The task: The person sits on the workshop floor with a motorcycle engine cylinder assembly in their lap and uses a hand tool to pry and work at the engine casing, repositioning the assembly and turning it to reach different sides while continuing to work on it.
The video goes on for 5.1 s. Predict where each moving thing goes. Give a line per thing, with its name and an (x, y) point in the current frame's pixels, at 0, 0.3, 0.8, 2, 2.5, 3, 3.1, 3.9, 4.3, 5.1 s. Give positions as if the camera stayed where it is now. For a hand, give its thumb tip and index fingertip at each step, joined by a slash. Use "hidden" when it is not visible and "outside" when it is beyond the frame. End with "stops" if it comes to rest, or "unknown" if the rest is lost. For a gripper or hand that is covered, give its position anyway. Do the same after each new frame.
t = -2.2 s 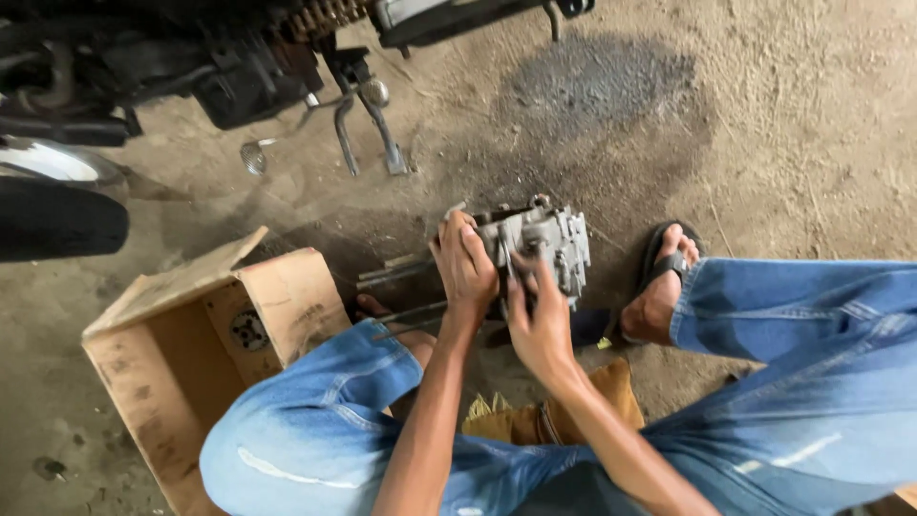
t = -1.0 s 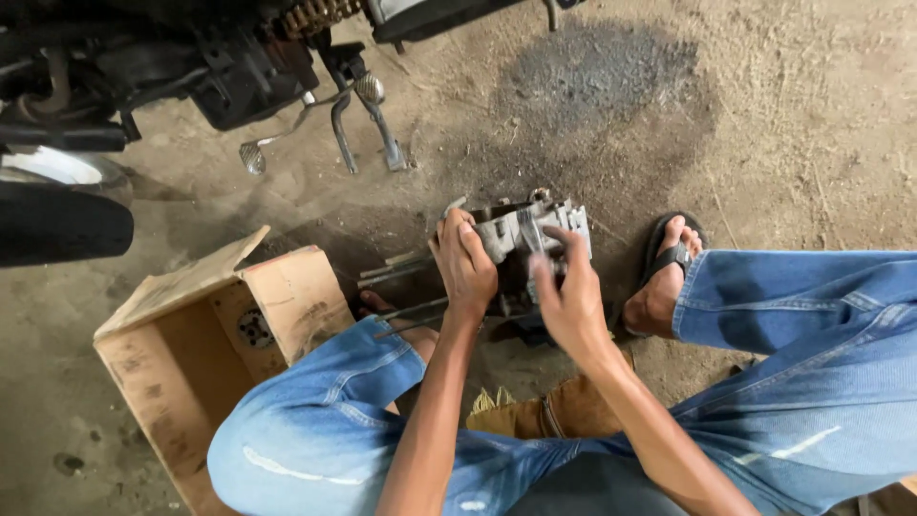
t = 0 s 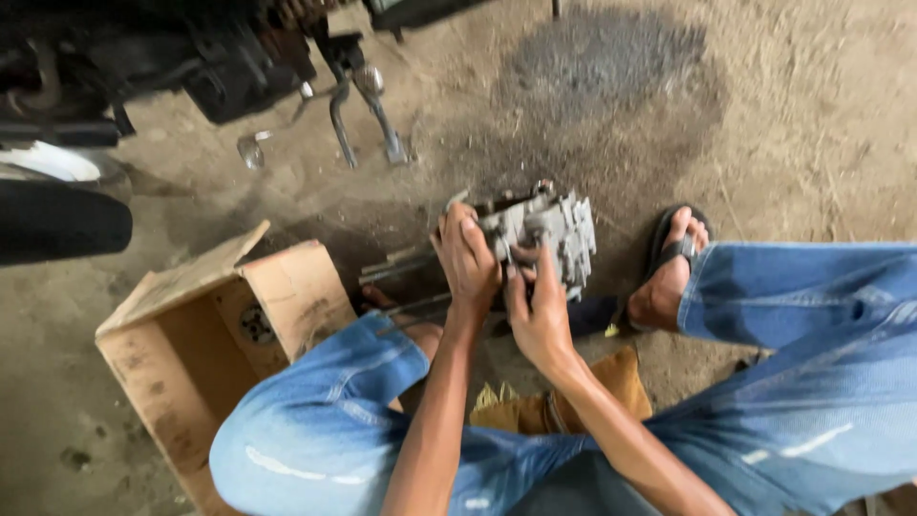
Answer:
grey metal engine crankcase with long studs: (524, 247) (527, 245) (525, 249) (520, 248) (522, 245) (525, 247) (523, 250) (520, 254) (512, 251) (498, 253)
dark-handled brush tool: (519, 272) (525, 268) (532, 243) (520, 249) (524, 251) (525, 253) (526, 265) (524, 265) (549, 261) (550, 227)
right hand: (512, 268)/(519, 247) (519, 267)/(524, 253) (527, 248)/(533, 209) (518, 255)/(518, 228) (519, 257)/(521, 232) (518, 256)/(521, 227) (523, 272)/(524, 237) (520, 275)/(519, 240) (552, 302)/(547, 256) (524, 229)/(537, 216)

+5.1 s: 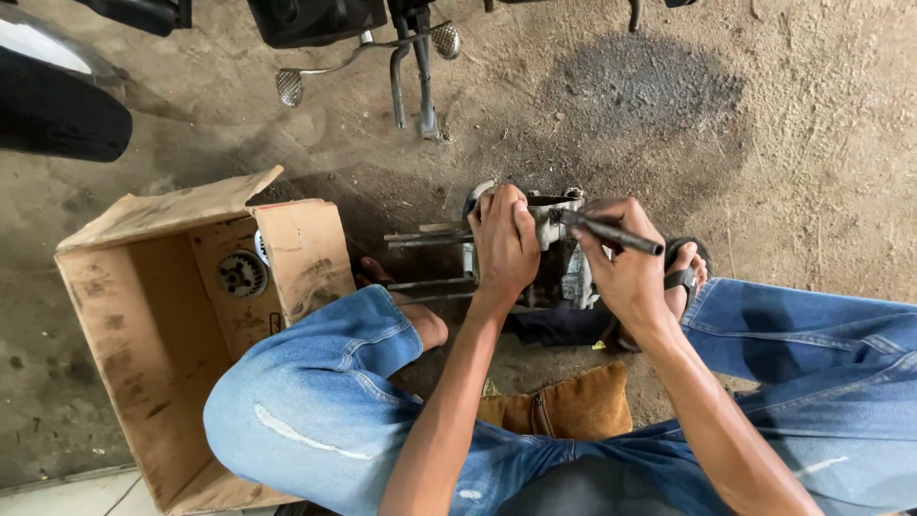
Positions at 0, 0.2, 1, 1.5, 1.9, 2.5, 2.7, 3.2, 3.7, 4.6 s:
grey metal engine crankcase with long studs: (537, 248) (538, 247) (539, 247) (541, 248) (539, 245) (546, 246) (545, 250) (545, 245) (556, 243) (562, 241)
dark-handled brush tool: (605, 231) (600, 234) (599, 251) (607, 234) (604, 246) (608, 234) (606, 248) (600, 241) (599, 262) (609, 272)
right hand: (577, 228)/(594, 217) (572, 225)/(588, 223) (570, 236)/(591, 242) (574, 220)/(595, 225) (571, 229)/(592, 233) (577, 223)/(598, 227) (573, 234)/(593, 241) (573, 224)/(594, 231) (574, 242)/(597, 248) (581, 244)/(600, 255)

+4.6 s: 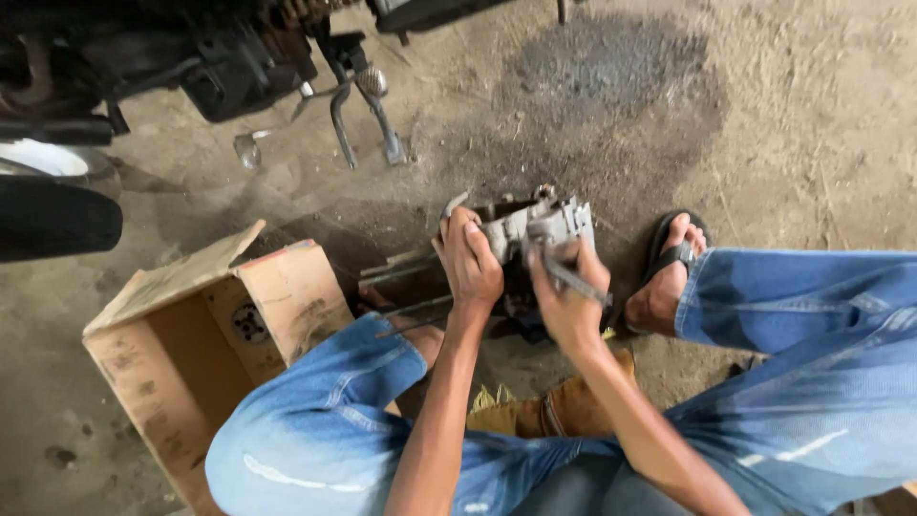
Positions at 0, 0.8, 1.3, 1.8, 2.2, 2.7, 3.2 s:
dark-handled brush tool: (567, 275) (554, 286) (554, 290) (571, 272) (551, 280) (583, 292) (558, 258)
right hand: (536, 252)/(555, 260) (526, 260)/(545, 269) (524, 269)/(543, 271) (540, 259)/(556, 252) (531, 266)/(548, 265) (554, 281)/(564, 275) (536, 244)/(552, 239)

